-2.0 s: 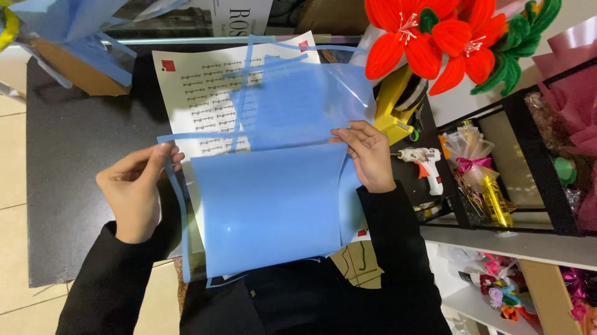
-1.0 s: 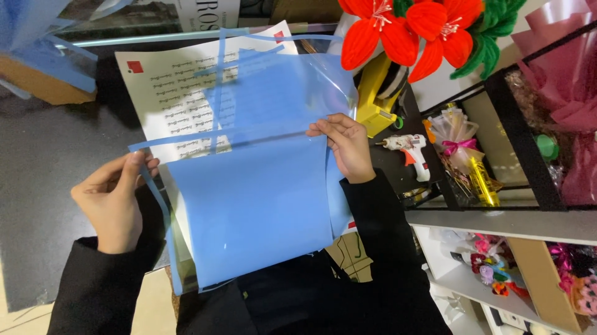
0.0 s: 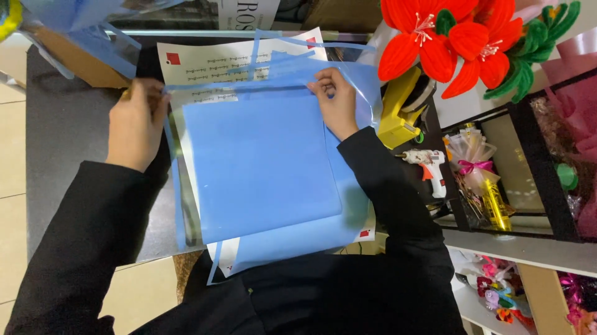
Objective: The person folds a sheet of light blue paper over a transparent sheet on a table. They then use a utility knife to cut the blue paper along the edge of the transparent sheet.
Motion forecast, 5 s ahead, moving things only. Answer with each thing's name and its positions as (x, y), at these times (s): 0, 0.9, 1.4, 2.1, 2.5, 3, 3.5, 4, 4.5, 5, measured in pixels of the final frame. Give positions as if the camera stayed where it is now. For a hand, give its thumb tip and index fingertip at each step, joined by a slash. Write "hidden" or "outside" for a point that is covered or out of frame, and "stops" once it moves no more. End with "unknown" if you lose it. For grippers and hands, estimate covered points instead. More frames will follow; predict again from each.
left hand: (165, 100)/(159, 93) (206, 114)/(189, 104) (233, 155)/(207, 108) (245, 199)/(249, 165) (253, 210)/(247, 167) (252, 220)/(244, 168) (266, 229)/(251, 165) (272, 233)/(254, 162) (268, 233)/(259, 161) (199, 250)/(236, 169)
right hand: (309, 85)/(315, 81) (290, 102)/(299, 96) (276, 144)/(278, 106) (277, 201)/(268, 158) (275, 205)/(266, 181) (264, 210)/(262, 180) (266, 226)/(260, 179) (268, 228)/(259, 178) (268, 228)/(255, 176) (294, 224)/(265, 172)

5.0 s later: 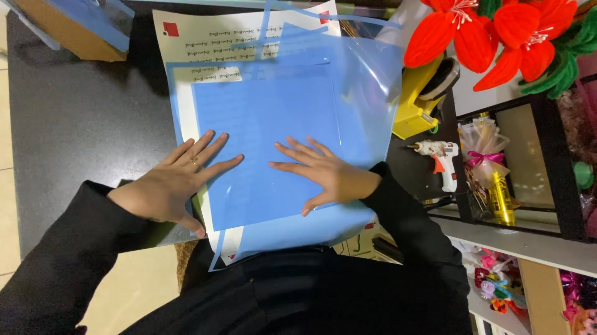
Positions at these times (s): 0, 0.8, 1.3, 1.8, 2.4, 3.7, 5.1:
left hand: (202, 240)/(241, 157) (205, 239)/(242, 157) (205, 238)/(241, 157) (203, 238)/(243, 158) (206, 235)/(242, 158) (203, 237)/(243, 159) (210, 262)/(227, 232)
right hand: (301, 218)/(273, 162) (320, 213)/(291, 148) (333, 208)/(308, 145) (335, 206)/(316, 145) (224, 262)/(214, 231) (323, 233)/(330, 206) (321, 236)/(331, 206)

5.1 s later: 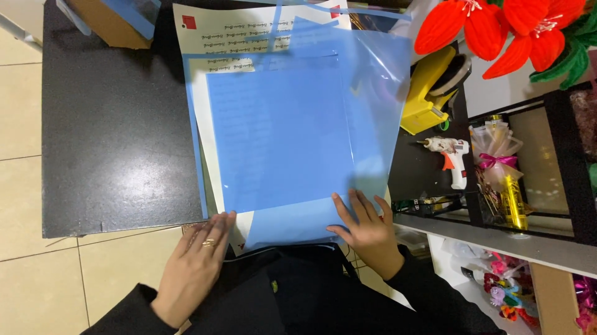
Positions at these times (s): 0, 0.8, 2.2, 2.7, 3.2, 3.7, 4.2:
folded light blue sheet with clear border: (276, 132) (275, 135) (272, 135) (275, 137) (272, 132) (210, 147) (243, 155)
left hand: (216, 246)/(233, 217) (216, 242)/(230, 214) (194, 224)/(221, 207) (212, 228)/(222, 208) (204, 217)/(208, 204) (160, 30)/(175, 34) (267, 47)/(276, 56)
right hand: (325, 226)/(336, 195) (331, 220)/(336, 198) (340, 195)/(327, 187) (340, 202)/(334, 190) (344, 194)/(337, 188) (361, 210)/(359, 213) (329, 190)/(331, 182)

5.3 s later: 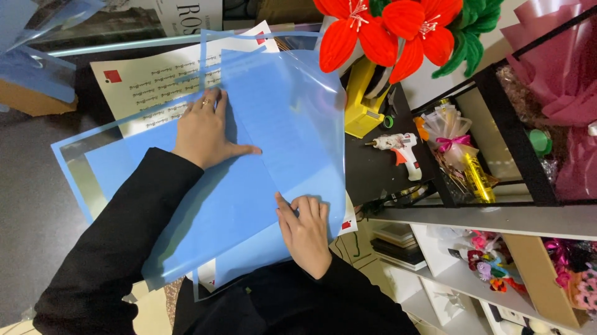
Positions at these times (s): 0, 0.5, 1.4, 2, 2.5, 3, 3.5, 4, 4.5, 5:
black and yellow utility knife: hidden hidden hidden hidden hidden hidden (387, 187) (333, 210) (294, 172) (301, 177)
left hand: (258, 151)/(222, 96) (264, 166)/(223, 96) (262, 165)/(222, 94) (263, 164)/(222, 94) (262, 162)/(222, 93) (262, 162)/(222, 93) (260, 164)/(219, 94) (259, 167)/(225, 102) (259, 167)/(226, 103) (265, 173)/(246, 137)
right hand: (279, 210)/(275, 197) (337, 169)/(358, 152) (326, 195)/(336, 171) (341, 170)/(327, 168) (326, 152)/(322, 145) (329, 153)/(336, 138) (401, 210)/(400, 194) (320, 222)/(319, 223) (274, 198)/(305, 180) (283, 209)/(310, 188)

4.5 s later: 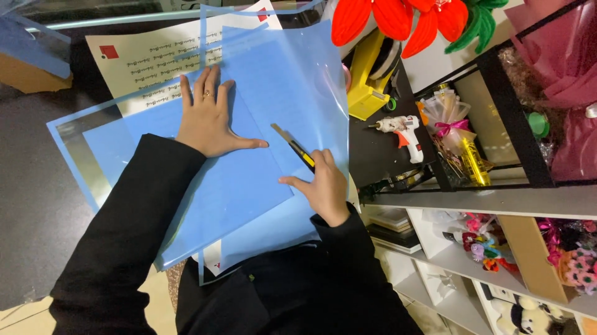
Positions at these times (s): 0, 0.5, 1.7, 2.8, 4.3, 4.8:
black and yellow utility knife: (300, 154) (308, 159) (328, 211) (316, 211) (312, 200) (309, 196)
left hand: (266, 147)/(231, 81) (271, 154)/(252, 117) (290, 183)/(254, 114) (290, 194)/(253, 108) stops
right hand: (281, 179)/(311, 161) (290, 190)/(317, 170) (340, 220)/(328, 211) (320, 220)/(316, 208) (318, 208)/(310, 197) (314, 201)/(305, 191)

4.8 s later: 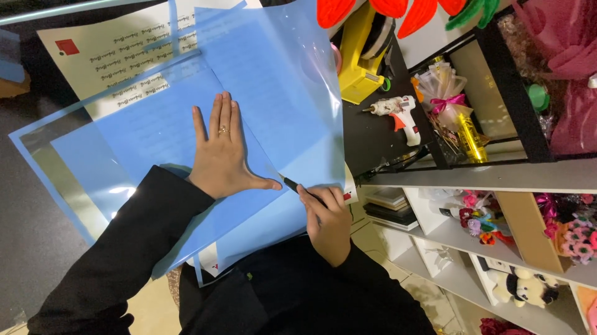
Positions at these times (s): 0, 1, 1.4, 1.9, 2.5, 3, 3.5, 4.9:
black and yellow utility knife: (302, 192) (296, 182) (292, 178) (293, 179) (287, 174) (288, 171) (285, 167) (278, 155)
left hand: (282, 190)/(235, 101) (283, 189)/(234, 101) (283, 187)/(235, 104) (284, 188)/(235, 104) (284, 188)/(234, 104) (284, 188)/(234, 103) (285, 188)/(235, 105) (266, 161)/(226, 95)
right hand: (308, 197)/(298, 187) (299, 190)/(293, 179) (291, 189)/(291, 175) (291, 187)/(291, 175) (289, 183)/(285, 170) (291, 179)/(288, 167) (289, 176)/(286, 163) (287, 165)/(278, 160)

